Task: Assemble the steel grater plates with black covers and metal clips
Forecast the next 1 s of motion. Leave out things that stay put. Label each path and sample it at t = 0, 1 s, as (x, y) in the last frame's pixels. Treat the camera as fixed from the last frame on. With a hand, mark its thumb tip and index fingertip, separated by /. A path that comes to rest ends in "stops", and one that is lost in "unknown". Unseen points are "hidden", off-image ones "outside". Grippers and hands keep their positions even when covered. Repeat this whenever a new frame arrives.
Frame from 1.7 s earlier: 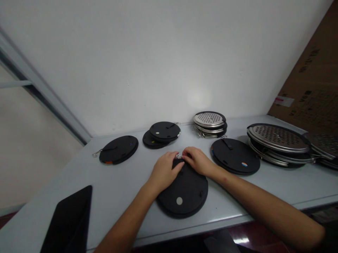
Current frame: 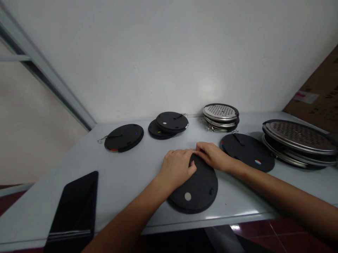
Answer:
round grater plate with black cover and metal clip: (193, 183) (190, 168)
left hand: (192, 161)/(192, 158) (175, 138)/(171, 149)
right hand: (194, 153)/(197, 157) (200, 157)/(194, 151)

